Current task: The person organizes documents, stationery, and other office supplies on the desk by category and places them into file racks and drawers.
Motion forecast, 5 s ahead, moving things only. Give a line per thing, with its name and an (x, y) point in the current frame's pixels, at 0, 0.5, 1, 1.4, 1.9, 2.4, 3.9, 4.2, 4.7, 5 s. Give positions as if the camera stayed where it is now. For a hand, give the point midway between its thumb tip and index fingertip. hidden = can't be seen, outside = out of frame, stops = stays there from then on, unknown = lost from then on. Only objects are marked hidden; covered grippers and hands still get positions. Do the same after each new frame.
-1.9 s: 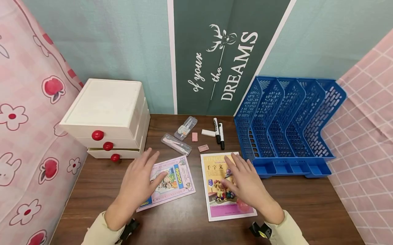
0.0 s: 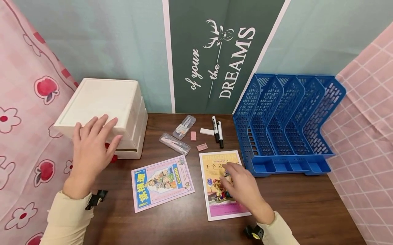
yellow book with a magenta band: (221, 185) (221, 185) (221, 185) (227, 185) (229, 183) (231, 182) (236, 164) (235, 163) (239, 156) (243, 151)
right hand: (226, 174) (215, 185) (213, 189) (215, 188) (218, 187) (221, 187) (251, 166) (252, 165) (256, 161) (258, 163)

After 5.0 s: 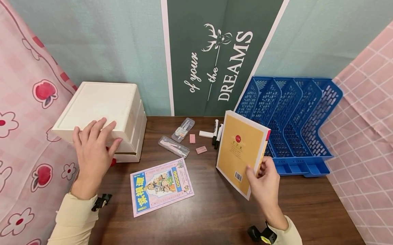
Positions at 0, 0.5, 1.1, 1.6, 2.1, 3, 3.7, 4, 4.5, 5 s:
yellow book with a magenta band: (242, 152) (253, 143) (281, 128) (299, 121) (292, 113) (272, 109) (264, 111) (263, 113) (259, 119) (259, 121)
right hand: (257, 165) (268, 161) (292, 151) (308, 147) (301, 132) (277, 124) (268, 128) (266, 131) (262, 135) (263, 133)

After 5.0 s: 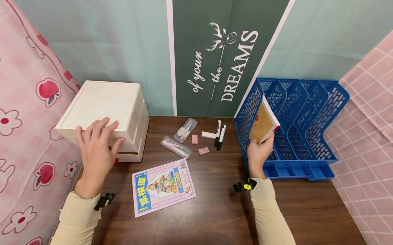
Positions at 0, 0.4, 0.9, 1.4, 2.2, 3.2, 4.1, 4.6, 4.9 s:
right hand: (267, 135) (266, 134) (268, 137) (271, 127) (272, 124) (268, 121) (275, 119) (272, 117) (230, 143)

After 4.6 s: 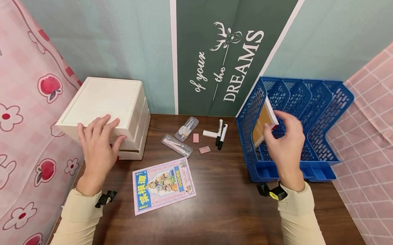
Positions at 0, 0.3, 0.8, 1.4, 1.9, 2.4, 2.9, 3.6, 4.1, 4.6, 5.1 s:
pink book with a blue title panel: (164, 185) (164, 185) (164, 185) (164, 185) (164, 185) (164, 185) (165, 186) (166, 183) (170, 181) (173, 179) (174, 179)
right hand: (275, 118) (232, 143) (198, 178) (183, 199) (174, 200) (174, 200) (174, 199) (172, 192) (173, 190) (177, 190) (177, 190)

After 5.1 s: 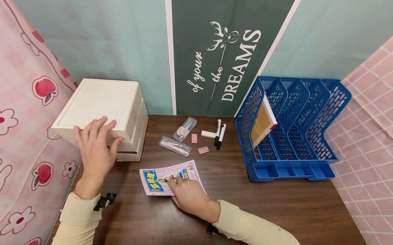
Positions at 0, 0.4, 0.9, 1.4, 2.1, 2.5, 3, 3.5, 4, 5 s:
pink book with a blue title panel: (171, 179) (173, 175) (181, 160) (200, 159) (209, 162) (210, 163) (218, 164) (238, 152) (269, 149) hidden
right hand: (175, 191) (179, 186) (196, 175) (212, 169) (227, 160) (228, 159) (232, 153) (256, 136) (291, 128) unknown

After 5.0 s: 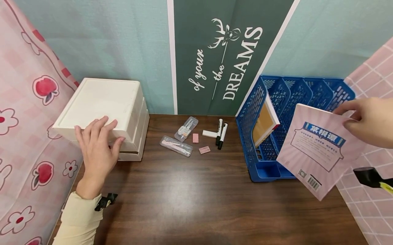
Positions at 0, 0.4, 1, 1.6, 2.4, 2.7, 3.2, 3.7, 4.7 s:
pink book with a blue title panel: hidden hidden (292, 122) (283, 124) (275, 114) (271, 102) (269, 103) (269, 104) (270, 108)

